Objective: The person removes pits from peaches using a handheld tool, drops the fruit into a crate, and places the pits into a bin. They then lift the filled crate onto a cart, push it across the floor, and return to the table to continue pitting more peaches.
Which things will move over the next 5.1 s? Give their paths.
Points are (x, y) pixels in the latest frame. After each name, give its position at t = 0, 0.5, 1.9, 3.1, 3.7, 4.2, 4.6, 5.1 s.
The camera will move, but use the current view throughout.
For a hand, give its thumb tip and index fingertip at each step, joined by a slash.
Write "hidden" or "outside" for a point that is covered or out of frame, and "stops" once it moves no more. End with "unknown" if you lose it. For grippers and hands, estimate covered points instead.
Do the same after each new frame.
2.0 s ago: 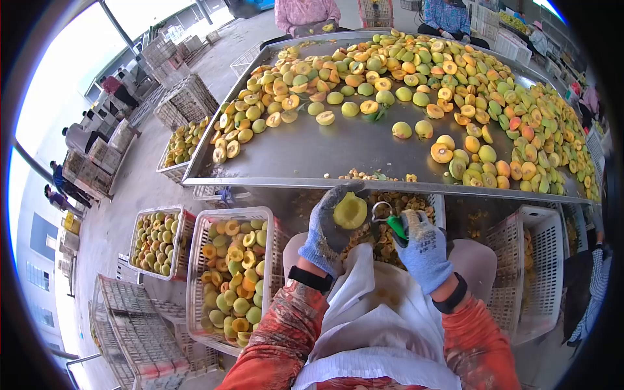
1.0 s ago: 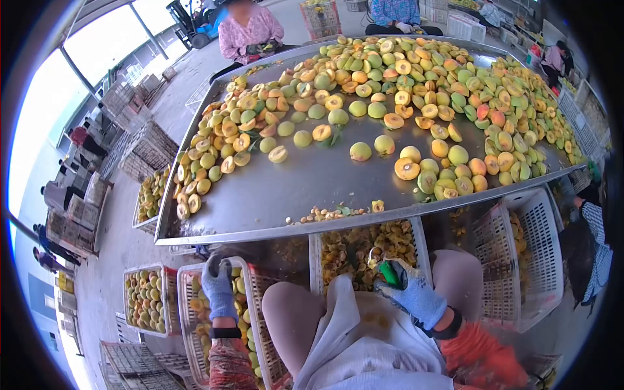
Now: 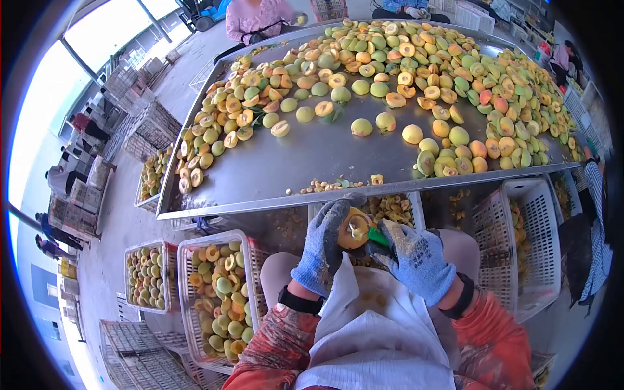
green-handled pitting tool: (373, 235) (335, 293) (408, 204) (317, 287) (315, 298) (327, 302) (339, 294) (331, 290)
orange peach half: (353, 229) (338, 265) hidden hidden hidden hidden hidden hidden
yellow-green peach half: (362, 128) (362, 128) (362, 128) (325, 257) (326, 247) (332, 268) (341, 261) (334, 256)
left hand: (341, 206)/(354, 201) (323, 248)/(329, 235) (311, 141)/(306, 134) (314, 240)/(322, 228) (321, 237)/(322, 225) (334, 256)/(338, 245) (337, 248)/(341, 238) (334, 240)/(342, 236)
right hand: (377, 254)/(386, 224) (345, 302)/(355, 286) (400, 238)/(404, 224) (332, 298)/(346, 271) (325, 285)/(327, 282) (335, 315)/(337, 297) (342, 307)/(345, 279) (338, 306)/(333, 292)

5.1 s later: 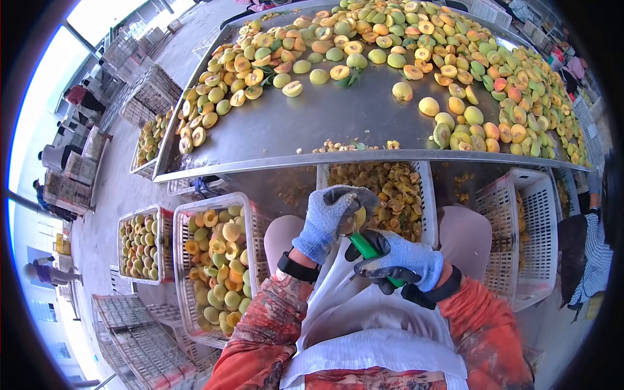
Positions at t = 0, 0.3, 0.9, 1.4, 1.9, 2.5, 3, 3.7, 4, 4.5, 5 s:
green-handled pitting tool: (366, 248) (387, 202) (376, 208) (381, 216) (414, 211) hidden hidden (390, 213) stops
yellow-green peach half: (353, 217) (323, 197) (269, 221) hidden hidden hidden hidden hidden hidden hidden hidden
left hand: (356, 198)/(364, 196) (324, 187)/(332, 173) (255, 220)/(262, 199) (218, 327)/(208, 320) (234, 330)/(219, 322) (248, 221)/(240, 202) (278, 223)/(272, 207) outside outside outside outside
right hand: (362, 271)/(352, 257) (382, 223)/(380, 214) (366, 228)/(368, 212) (370, 232)/(369, 224) (404, 228)/(405, 217) (386, 213)/(386, 189) (396, 221)/(399, 198) (519, 162)/(510, 150) (528, 168)/(520, 154) (503, 174)/(500, 166) (577, 181)/(580, 191)

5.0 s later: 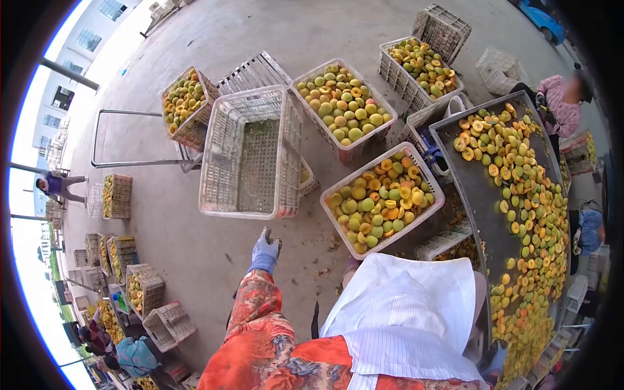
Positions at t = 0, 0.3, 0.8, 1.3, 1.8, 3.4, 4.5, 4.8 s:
white plastic crate with red markings: (251, 153) (251, 153) (251, 153) (251, 153) (258, 158) (158, 96) (173, 97) (173, 97)
white slotted plastic crate: (307, 176) (307, 176) (307, 176) (307, 176) (307, 176) (307, 176) (307, 176) (269, 156)
left hand: (278, 241)/(267, 229) (286, 264)/(282, 256) (273, 282)/(263, 276) (214, 230)/(200, 225) (213, 198)/(211, 197) (127, 117)/(132, 118) (234, 127)/(234, 122) (247, 128)/(248, 126)
right hand: (499, 342)/(496, 346) (490, 336)/(487, 338) (483, 269)/(483, 268) (453, 299)/(450, 299) (381, 329)/(387, 317) (219, 158)/(225, 157) (279, 201)/(287, 205) (289, 192)/(296, 195)

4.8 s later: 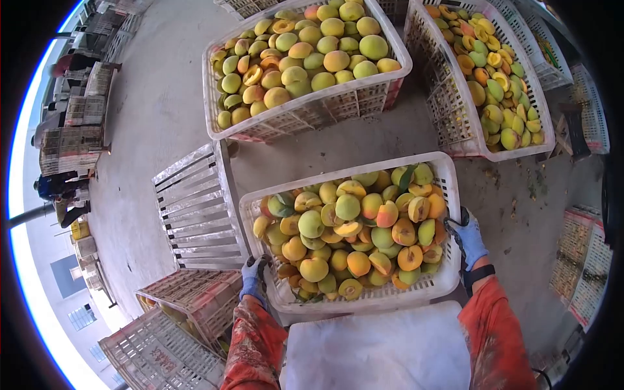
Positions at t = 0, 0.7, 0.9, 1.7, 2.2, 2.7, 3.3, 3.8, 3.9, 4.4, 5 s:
white slotted plastic crate: (351, 234) (393, 228) (401, 234) (534, 345) hidden hidden hidden hidden hidden hidden hidden
left hand: (266, 257)/(263, 253) (261, 250)/(263, 250) (268, 247)/(269, 248) (255, 384)/(261, 376) unknown
right hand: (446, 217)/(451, 205) (437, 254)/(441, 255) (441, 256)/(444, 253) (519, 307)/(517, 301) unknown

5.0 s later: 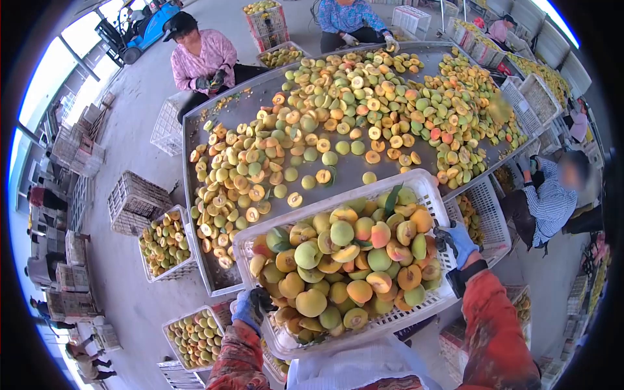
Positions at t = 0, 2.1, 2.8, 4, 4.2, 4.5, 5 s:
white slotted plastic crate: (346, 265) (340, 183) (331, 198) (327, 140) (331, 144) (345, 148) (364, 134)
left hand: (261, 291)/(265, 289) (334, 260)/(330, 251) (243, 281)/(252, 272) (213, 164)/(216, 166) (217, 162)/(222, 164) (232, 138)/(235, 139) (307, 43)/(297, 41)
right hand: (442, 228)/(441, 225) (434, 116)/(427, 117) (421, 186)/(410, 185) (410, 156)/(404, 157) (410, 185)/(399, 187) (417, 207)/(407, 206) (399, 224)/(385, 224)

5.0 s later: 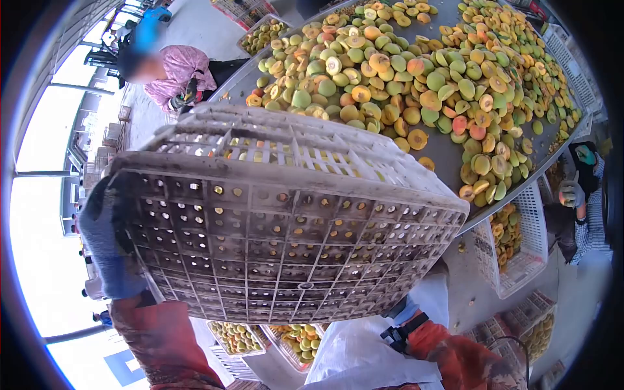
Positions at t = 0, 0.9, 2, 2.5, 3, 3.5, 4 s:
white slotted plastic crate: (288, 219) (251, 227) (277, 380) (291, 377) (254, 372) (230, 347) (228, 348)
left hand: (116, 187)/(117, 174) (53, 304)/(37, 279) outside outside outside (256, 389)/(262, 380) (313, 389)/(315, 386)
right hand: (383, 282)/(370, 275) (392, 259)/(390, 242) (259, 325)/(263, 331) (233, 350)/(237, 350) (199, 354)/(203, 349) (207, 320)/(205, 313) (218, 328)/(209, 321)

